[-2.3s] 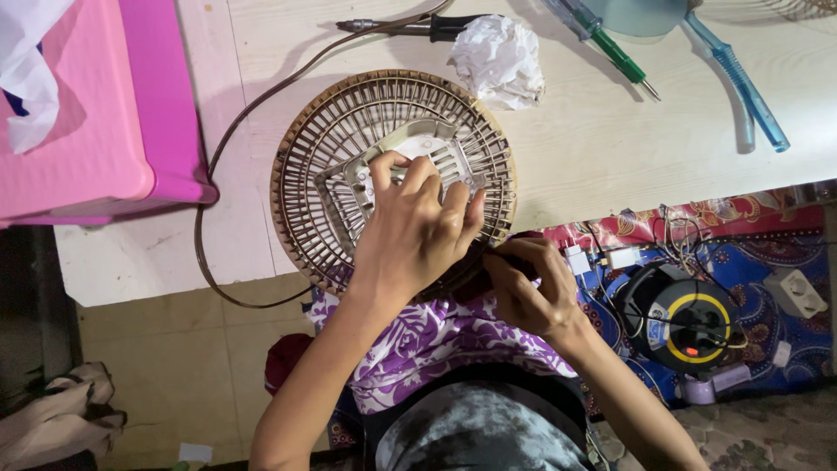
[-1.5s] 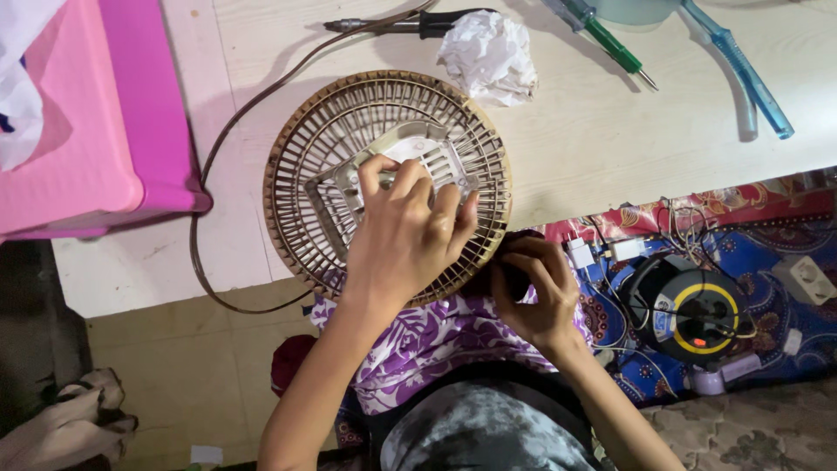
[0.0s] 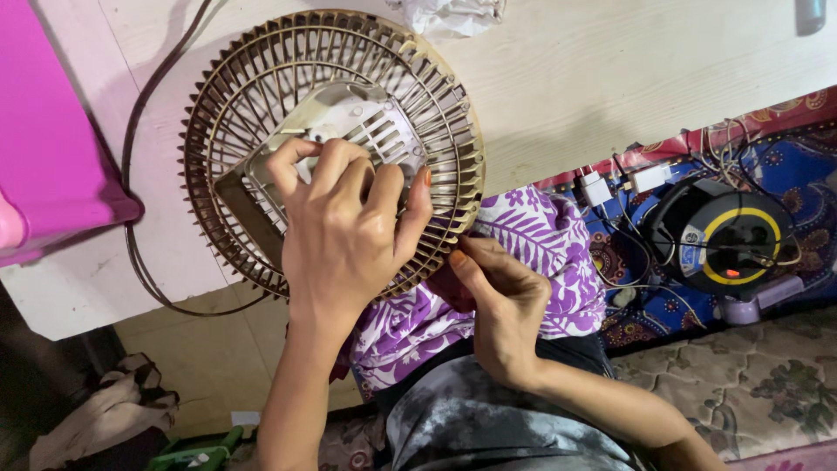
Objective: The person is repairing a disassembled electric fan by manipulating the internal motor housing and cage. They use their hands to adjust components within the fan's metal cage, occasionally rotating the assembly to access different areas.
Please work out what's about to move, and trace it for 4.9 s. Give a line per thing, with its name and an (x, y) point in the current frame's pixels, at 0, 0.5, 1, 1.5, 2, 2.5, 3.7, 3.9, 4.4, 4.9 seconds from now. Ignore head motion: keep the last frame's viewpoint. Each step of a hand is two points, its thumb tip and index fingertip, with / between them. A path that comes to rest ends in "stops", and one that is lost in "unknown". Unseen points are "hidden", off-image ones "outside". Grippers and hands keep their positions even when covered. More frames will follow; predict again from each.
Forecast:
dark maroon sandpaper sheet: (451, 284) (452, 280) (449, 290) (450, 289) (449, 289) (472, 253) (481, 252) (467, 261) (471, 239) (470, 242)
left hand: (422, 171)/(390, 190) (423, 172)/(391, 194) (420, 170)/(390, 189) (421, 172)/(388, 198) (420, 173)/(387, 195) (422, 174)/(390, 193) (420, 183)/(393, 200) (423, 203)/(388, 237) (433, 210)/(390, 242) (438, 213)/(395, 242)
right hand: (463, 261)/(465, 244) (466, 254)/(465, 240) (464, 263)/(462, 249) (464, 262)/(463, 247) (463, 263)/(462, 250) (494, 254)/(496, 236) (502, 254)/(510, 237) (489, 268)/(491, 248) (461, 259)/(470, 242) (469, 241)/(472, 224)

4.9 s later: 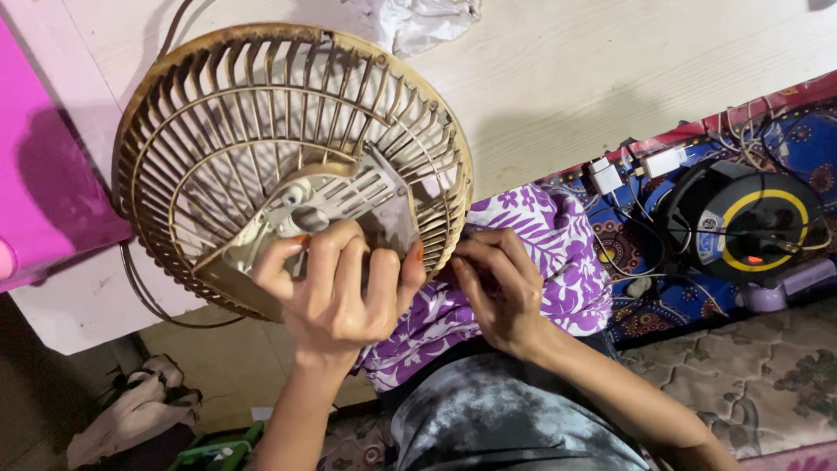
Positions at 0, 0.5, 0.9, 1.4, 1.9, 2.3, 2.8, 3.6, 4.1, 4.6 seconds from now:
dark maroon sandpaper sheet: (459, 259) (451, 265) (456, 259) (456, 259) (454, 256) (451, 265) (449, 268) (440, 290) (446, 282) (443, 282)
left hand: (416, 241)/(373, 270) (416, 238)/(373, 271) (416, 236)/(374, 269) (419, 238)/(374, 272) (422, 240)/(375, 274) (418, 239)/(375, 271) (421, 242)/(375, 274) (422, 252)/(378, 276) (430, 262)/(380, 277) (425, 258)/(377, 277)
right hand: (458, 256)/(460, 241) (456, 277)/(451, 265) (444, 276)/(453, 265) (448, 273)/(449, 261) (450, 269)/(457, 258) (457, 255)/(461, 248) (457, 253)/(462, 240) (457, 276)/(450, 264) (465, 268)/(460, 257) (459, 272)/(452, 262)

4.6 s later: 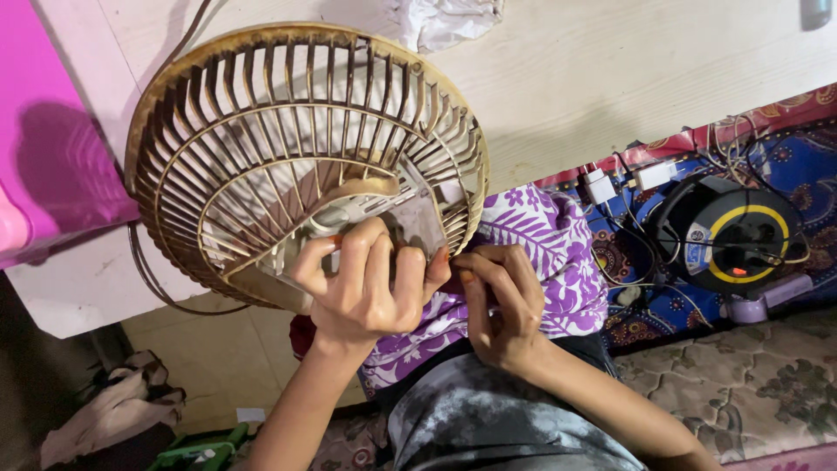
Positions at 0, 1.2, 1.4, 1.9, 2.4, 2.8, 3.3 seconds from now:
round fan cage with motor housing: (307, 170) (300, 160) (297, 158) (295, 159) (305, 182) (311, 200) (299, 200)
dark maroon sandpaper sheet: (455, 276) (442, 286) (441, 284) (444, 274) (455, 297) (462, 303) (465, 289)
left hand: (444, 248)/(393, 266) (407, 114)/(387, 136) (402, 106)/(382, 137) (398, 109)/(380, 137) (406, 140)/(391, 165) (402, 151)/(385, 172) (398, 148)/(379, 175)
right hand: (470, 267)/(465, 256) (472, 242)/(480, 230) (469, 241)/(475, 227) (457, 206)/(464, 205) (460, 222)/(464, 212) (456, 224)/(458, 218) (463, 218)/(462, 214)

